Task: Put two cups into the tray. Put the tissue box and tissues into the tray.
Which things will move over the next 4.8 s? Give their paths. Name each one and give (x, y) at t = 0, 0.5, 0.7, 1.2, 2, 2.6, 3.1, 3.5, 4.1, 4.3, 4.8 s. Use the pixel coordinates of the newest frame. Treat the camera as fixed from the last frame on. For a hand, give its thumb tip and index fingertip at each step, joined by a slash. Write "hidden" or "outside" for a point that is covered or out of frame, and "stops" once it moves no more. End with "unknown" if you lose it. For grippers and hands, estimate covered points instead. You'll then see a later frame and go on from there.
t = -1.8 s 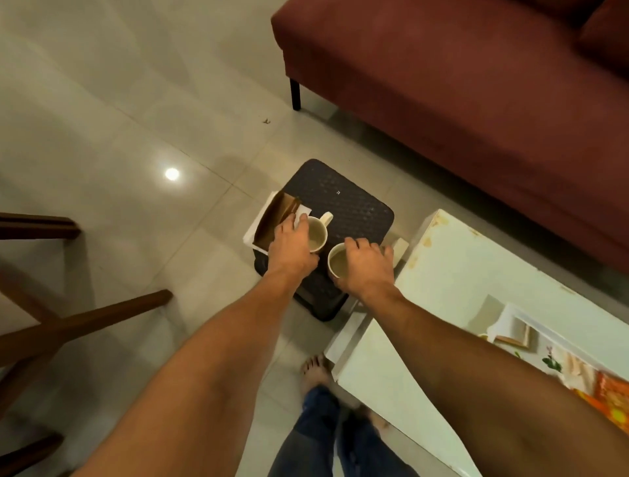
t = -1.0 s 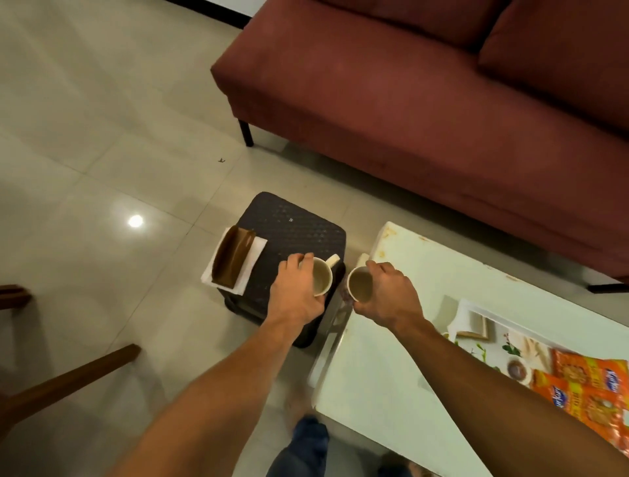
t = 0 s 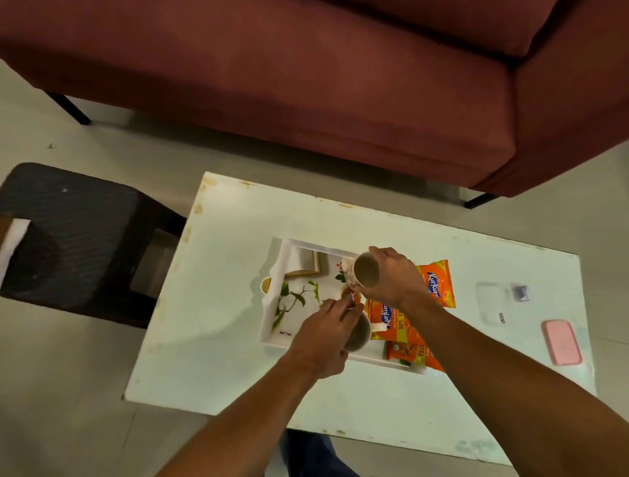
white floral mug: (356, 331) (365, 336) (364, 334) (361, 335) (369, 339) stops
brown wooden tissue holder: outside outside outside outside outside outside outside (30, 220) (303, 291) (309, 296) (311, 294)
left hand: (347, 356)/(361, 301) (355, 354)/(372, 309) (367, 364)/(365, 301) (373, 359)/(354, 309) (211, 284)/(208, 267) outside outside outside (290, 288)/(294, 293) (300, 293)/(302, 295) (302, 289)/(303, 285)
right hand: (353, 292)/(369, 249) (357, 295)/(371, 246) (366, 296)/(388, 247) (369, 292)/(383, 259) (339, 291)/(336, 289) outside outside (9, 216)/(17, 230) (314, 295)/(307, 300) (320, 300)/(315, 307) (320, 298)/(317, 304)

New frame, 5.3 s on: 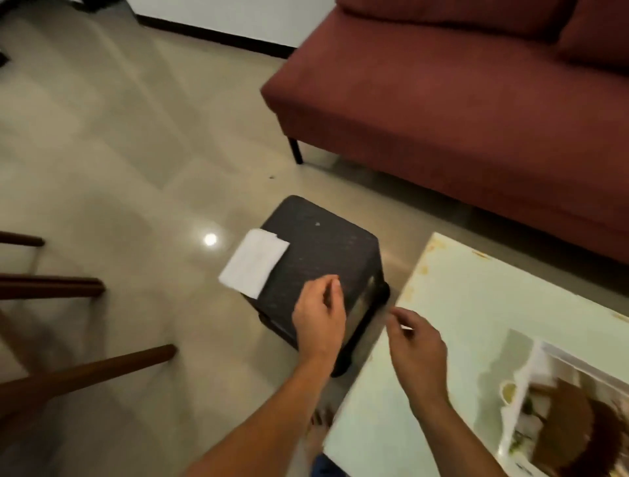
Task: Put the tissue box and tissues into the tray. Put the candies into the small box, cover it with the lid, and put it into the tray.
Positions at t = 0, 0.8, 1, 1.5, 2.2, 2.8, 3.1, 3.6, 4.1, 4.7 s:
brown wooden tissue holder: (576, 435) (576, 435) (576, 435) (576, 435) (576, 435) (576, 435) (594, 431) (565, 416) (569, 426) (575, 438)
stack of white tissues: (254, 263) (257, 260) (257, 260) (274, 258) (607, 396) outside outside (596, 422) (600, 441) (605, 465)
left hand: (333, 282)/(335, 278) (245, 251)/(243, 253) (243, 252)/(240, 251) (262, 259)/(263, 259) (607, 418)/(619, 406) (628, 454)/(626, 425) (616, 448)/(618, 424) (601, 449)/(592, 429) outside outside
right hand: (391, 319)/(389, 310) (255, 260)/(262, 266) (254, 258)/(262, 267) (274, 263)/(277, 267) (614, 427)/(616, 409) outside outside (617, 454)/(615, 428) outside outside

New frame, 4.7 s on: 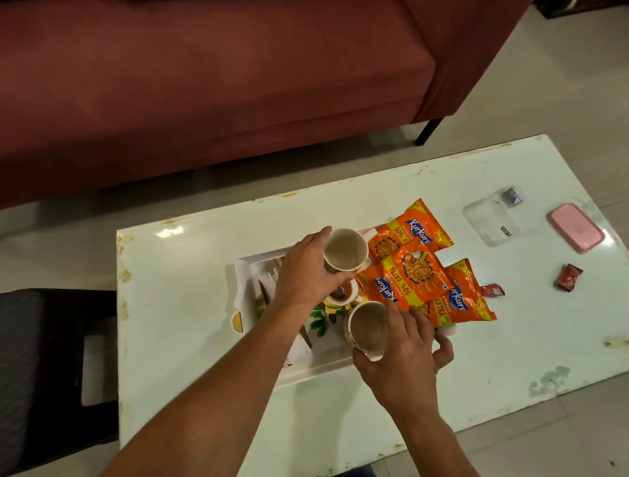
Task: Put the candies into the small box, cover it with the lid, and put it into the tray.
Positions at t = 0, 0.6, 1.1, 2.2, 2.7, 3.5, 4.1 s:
white floral mug: (369, 328) (350, 329) stops
red wrapped candy: (568, 277) (568, 277) (568, 277) (568, 277) (568, 277) (582, 270) (556, 213)
red wrapped candy: (492, 290) (492, 290) (492, 290) (492, 290) (497, 290) (504, 289) (487, 278)
orange Kurkure snack packet: (455, 296) (455, 296) (455, 296) (455, 296) (440, 309) (449, 298) (449, 298)
left hand: (356, 272)/(326, 223) (348, 271)/(320, 224) (334, 259)/(300, 215) (277, 427)/(281, 401) (299, 386)/(311, 370) (531, 302)/(528, 274) (498, 291)/(495, 280)
right hand: (353, 353)/(386, 308) (333, 350)/(367, 309) (334, 351)/(384, 295) (432, 261)/(434, 265) (456, 263)/(459, 264) (586, 265)/(582, 267) (553, 215)/(558, 203)

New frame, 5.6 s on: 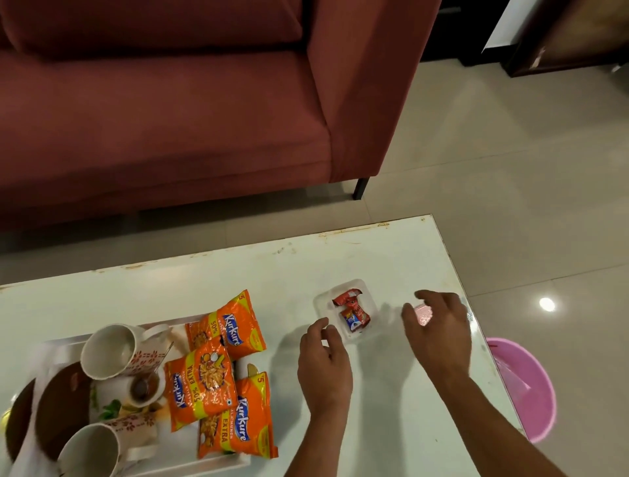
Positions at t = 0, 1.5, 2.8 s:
small clear plastic box: (347, 311) (349, 313) (301, 370)
pink plastic lid: (424, 315) (352, 304) (306, 363)
left hand: (327, 327)/(326, 317) (329, 289)/(326, 285) (280, 332)/(280, 329)
right hand: (404, 309)/(416, 299) (339, 324)/(363, 293) (325, 388)/(327, 374)

